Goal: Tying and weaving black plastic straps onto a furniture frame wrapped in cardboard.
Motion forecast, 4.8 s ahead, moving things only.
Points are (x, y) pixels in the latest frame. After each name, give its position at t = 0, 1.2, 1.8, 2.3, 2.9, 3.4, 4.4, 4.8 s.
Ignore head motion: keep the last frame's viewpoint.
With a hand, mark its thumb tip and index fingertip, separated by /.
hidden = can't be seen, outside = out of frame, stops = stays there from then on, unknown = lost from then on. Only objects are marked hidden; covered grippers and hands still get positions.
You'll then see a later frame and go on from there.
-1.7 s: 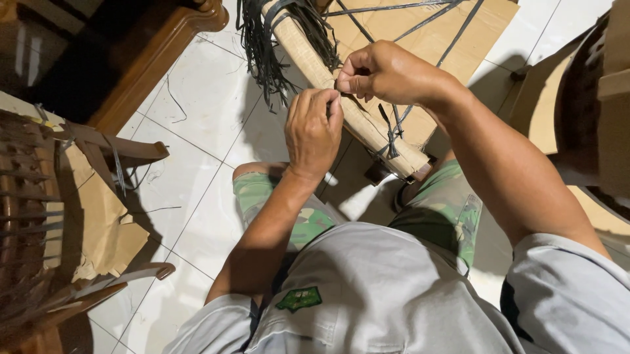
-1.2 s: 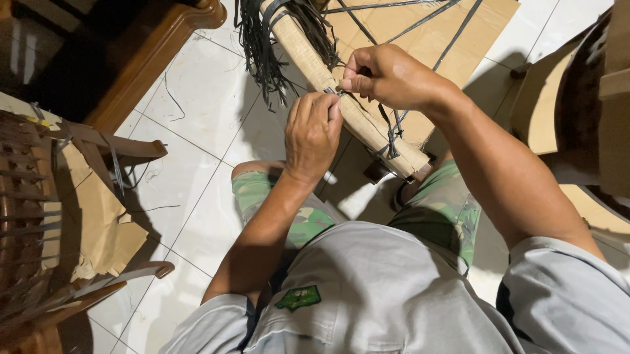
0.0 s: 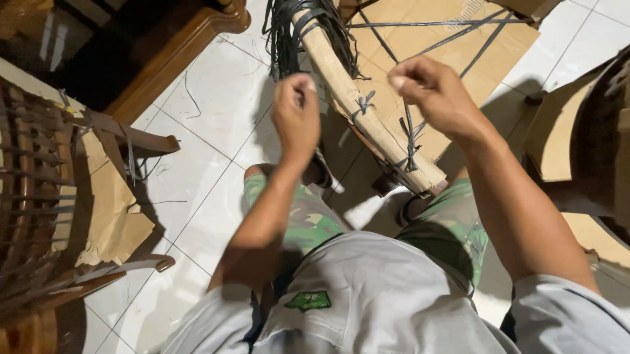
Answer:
black plastic strap: hidden (393, 55) (421, 44) (471, 116) (379, 144) (405, 139) (393, 116) (383, 114)
left hand: (314, 87)/(311, 78) (354, 64)/(350, 76) (314, 58)/(313, 71) (307, 125)/(311, 124) (342, 154)/(347, 159) (338, 164)/(338, 174) (382, 141)/(388, 118) (386, 132)/(387, 133)
right hand: (395, 82)/(393, 83) (428, 43)/(421, 64) (515, 36)/(508, 47) (543, 66)/(532, 69) (385, 152)/(382, 157) (417, 140)/(417, 151) (412, 122)/(421, 129) (400, 95)/(391, 100)

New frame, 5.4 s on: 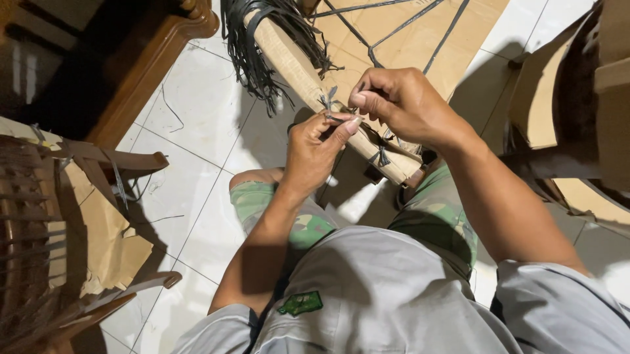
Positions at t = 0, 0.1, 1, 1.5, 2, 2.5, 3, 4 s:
left hand: (357, 124)/(356, 120) (349, 121)/(353, 115) (338, 112)/(343, 113) stops
right hand: (354, 104)/(355, 108) (357, 101)/(358, 106) (358, 118)/(359, 109) (395, 60)/(399, 66) (360, 99)/(364, 95) (379, 68)/(375, 40) (400, 43)/(399, 54) (365, 114)/(375, 103)

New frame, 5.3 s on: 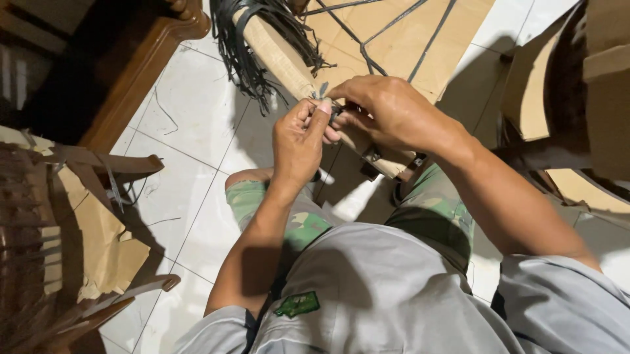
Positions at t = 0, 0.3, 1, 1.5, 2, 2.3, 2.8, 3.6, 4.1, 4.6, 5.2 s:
black plastic strap: (336, 111) (332, 112) (337, 114) (340, 114) (347, 108) (348, 103) (339, 103) (337, 106) (328, 110) (334, 110) (330, 108)
left hand: (326, 106)/(333, 113) (318, 99)/(327, 111) (334, 122)/(323, 118) (330, 127)/(325, 139) (332, 125)/(335, 133) (337, 114)/(337, 106) (343, 112)/(341, 115) (333, 105)/(333, 106) (326, 113)/(325, 110) (326, 115)/(322, 111) (319, 109)/(312, 107)
right hand: (343, 114)/(333, 95) (338, 115)/(339, 94) (339, 113)/(355, 124) (353, 101)/(360, 100) (357, 93)/(364, 105) (361, 85)/(369, 95) (387, 48)/(392, 65) (340, 103)/(339, 105) (334, 105)/(338, 107) (344, 100)/(343, 105) (339, 117)/(332, 112)

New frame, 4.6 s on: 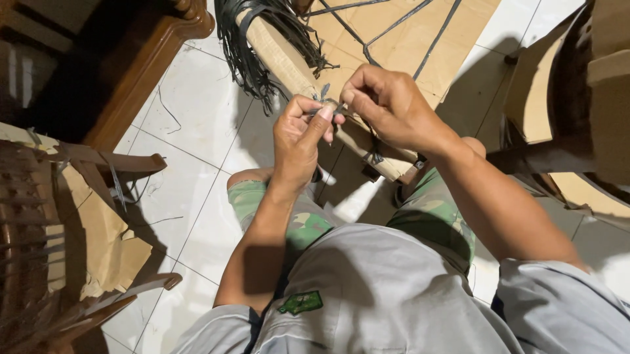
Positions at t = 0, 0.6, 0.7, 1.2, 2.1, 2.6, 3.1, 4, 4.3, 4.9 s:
black plastic strap: (338, 110) (333, 108) (331, 107) (340, 114) (349, 109) (351, 104) (352, 101) (359, 99) (355, 99) (355, 114)
left hand: (329, 115)/(325, 111) (323, 109)/(315, 107) (322, 112)/(313, 106) (317, 139)/(319, 129) (344, 104)/(346, 113) (327, 80)/(329, 95) (339, 75)/(340, 85) (353, 104)/(353, 103) (351, 101)/(352, 101) (347, 101)/(343, 97)
right hand: (347, 100)/(347, 105) (342, 117)/(335, 112) (339, 116)/(338, 115) (351, 87)/(359, 95) (360, 96)/(365, 103) (362, 96)/(366, 101) (363, 93)/(367, 97) (360, 90)/(357, 93) (361, 100)/(360, 108) (366, 124)/(368, 122)

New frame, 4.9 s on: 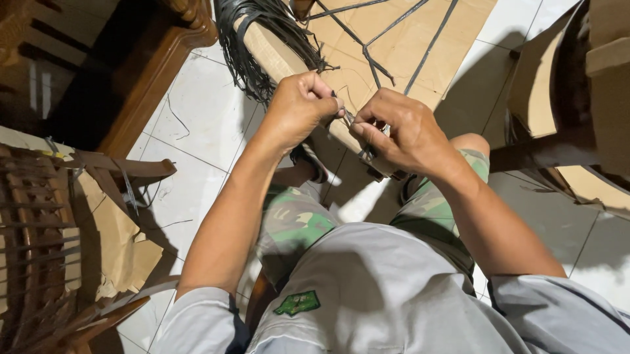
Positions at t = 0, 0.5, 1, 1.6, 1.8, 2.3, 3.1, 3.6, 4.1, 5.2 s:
black plastic strap: hidden hidden hidden hidden hidden hidden hidden (281, 29) (287, 8) (295, 19)
left hand: (340, 105)/(336, 101) (340, 109)/(333, 99) (333, 101)/(339, 97) (342, 102)/(346, 107) (342, 103)/(347, 107) (325, 123)/(323, 111) (285, 193)/(267, 181) (282, 199)/(265, 189) (277, 197)/(260, 187) (300, 84)/(285, 50)
right hand: (359, 128)/(361, 126) (361, 129)/(361, 127) (365, 107)/(361, 114) (341, 110)/(338, 109) (344, 112)/(344, 111) (355, 105)/(351, 101) (376, 70)/(367, 55) (300, 25)/(291, 16) (313, 8)/outside (308, 8)/(302, 13)

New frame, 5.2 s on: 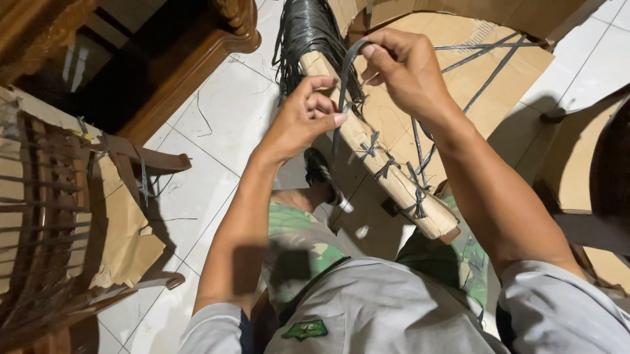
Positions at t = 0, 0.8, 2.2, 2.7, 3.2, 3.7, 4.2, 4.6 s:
black plastic strap: (350, 57) (418, 85) (427, 88) (418, 85) (368, 122) (374, 143) (364, 134) (366, 112)
left hand: (341, 117)/(333, 82) (319, 78)/(317, 70) (367, 99)/(354, 115) (301, 104)/(301, 112) (356, 127)/(353, 122) (303, 132)/(306, 137) (316, 133)/(316, 133) (268, 124)/(275, 123)
right hand: (366, 50)/(359, 53) (449, 95)/(439, 93) (455, 91)/(447, 94) (489, 76)/(479, 85) (379, 127)/(367, 121) (387, 145)/(383, 145) (370, 139)/(367, 144) (405, 92)/(410, 100)

